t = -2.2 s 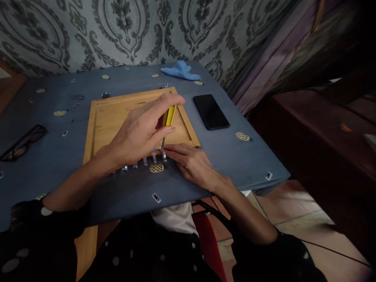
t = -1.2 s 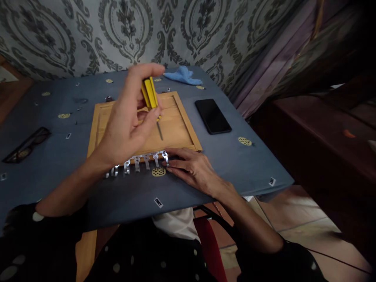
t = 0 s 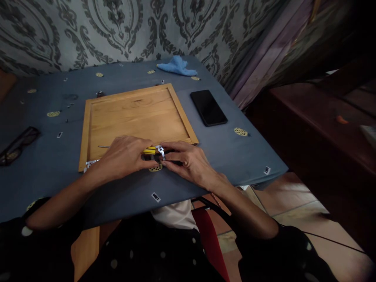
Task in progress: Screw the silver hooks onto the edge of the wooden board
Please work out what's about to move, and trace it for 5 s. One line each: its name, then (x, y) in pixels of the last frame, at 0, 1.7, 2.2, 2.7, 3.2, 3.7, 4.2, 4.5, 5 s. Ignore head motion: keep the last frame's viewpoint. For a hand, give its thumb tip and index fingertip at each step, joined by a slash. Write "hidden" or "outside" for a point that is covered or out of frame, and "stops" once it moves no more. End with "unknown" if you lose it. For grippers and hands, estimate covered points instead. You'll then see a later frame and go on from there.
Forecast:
yellow and black screwdriver: (147, 151) hidden hidden (159, 126) (162, 122) (163, 122) (161, 122) (161, 120) (161, 123)

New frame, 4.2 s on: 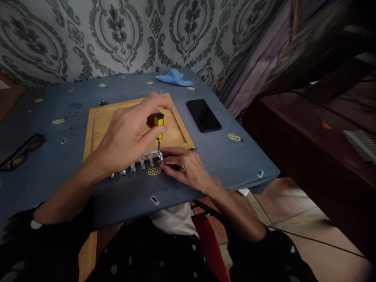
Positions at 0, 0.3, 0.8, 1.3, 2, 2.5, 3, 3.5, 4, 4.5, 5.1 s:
yellow and black screwdriver: (159, 129) (159, 127) (159, 130) (156, 128) (157, 127) (157, 126) (157, 125) (155, 122) (156, 125) (158, 127) (155, 125)
left hand: (163, 126)/(172, 112) (166, 124)/(169, 121) (162, 123)/(170, 114) (158, 124)/(171, 109) (159, 126)/(173, 110) (159, 126)/(171, 108) (161, 126)/(167, 114) (159, 122)/(167, 113) (160, 124)/(167, 115) (161, 126)/(168, 119) (160, 126)/(163, 117)

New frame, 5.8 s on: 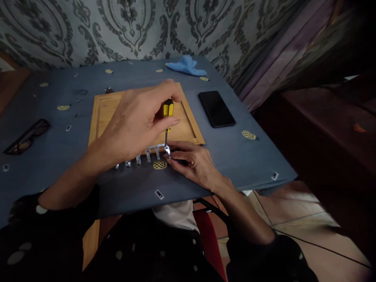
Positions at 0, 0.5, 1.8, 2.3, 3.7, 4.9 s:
yellow and black screwdriver: (168, 118) (169, 118) (168, 123) (168, 118) (170, 121) (172, 133)
left hand: (176, 118)/(180, 107) (175, 118)/(178, 111) (173, 123)/(182, 109) (173, 119)/(177, 114) (181, 117)/(183, 107) (206, 84)/(203, 108)

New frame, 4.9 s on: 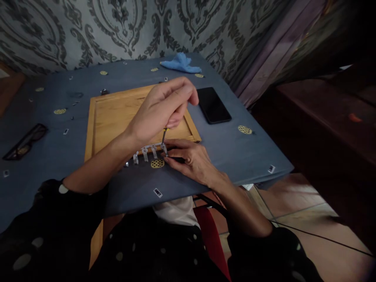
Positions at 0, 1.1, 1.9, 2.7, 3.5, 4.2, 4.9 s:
yellow and black screwdriver: (165, 132) (165, 129) (163, 131) (142, 105) (157, 131) (156, 118) (162, 136)
left hand: (196, 82)/(193, 105) (198, 66)/(188, 101) (194, 69)/(186, 100) (170, 101)/(161, 119) (185, 70)/(173, 110) (187, 85)/(183, 114) (199, 71)/(185, 104)

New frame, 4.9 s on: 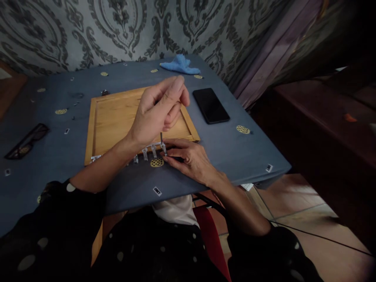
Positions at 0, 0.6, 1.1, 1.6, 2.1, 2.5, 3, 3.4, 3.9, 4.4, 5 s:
yellow and black screwdriver: (161, 135) (108, 137) (111, 135) (140, 127) (151, 128) (151, 125) (160, 136) (160, 135) (159, 137) (108, 140) (112, 142)
left hand: (195, 72)/(183, 104) (156, 130)/(155, 139) (154, 140)/(155, 148) (156, 83)/(158, 106) (171, 87)/(167, 112) (173, 90)/(170, 117) (177, 81)/(178, 110) (186, 83)/(182, 102) (200, 83)/(185, 103) (162, 146)/(160, 139) (163, 153)/(162, 141)

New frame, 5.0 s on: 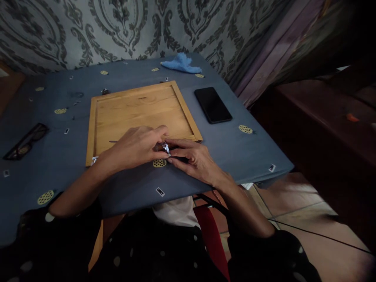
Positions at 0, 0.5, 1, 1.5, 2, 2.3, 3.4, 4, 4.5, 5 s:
yellow and black screwdriver: (114, 142) (114, 144) (116, 144) (120, 141) (121, 140) (121, 140) (126, 108) (123, 118) stops
left hand: (165, 154)/(164, 141) (164, 157)/(164, 142) (165, 160)/(167, 139) (168, 155)/(167, 138) (169, 152)/(167, 138) (168, 150)/(166, 139) (126, 60)/(133, 87) (145, 129)/(142, 127) (161, 159)/(155, 148) (161, 159)/(156, 149)
right hand: (168, 158)/(162, 158) (177, 151)/(167, 149) (172, 151)/(162, 142) (172, 150)/(163, 142) (170, 150)/(162, 142) (170, 149)/(164, 142) (169, 150)/(163, 142) (171, 150)/(164, 143) (166, 160)/(162, 143) (165, 156)/(163, 142)

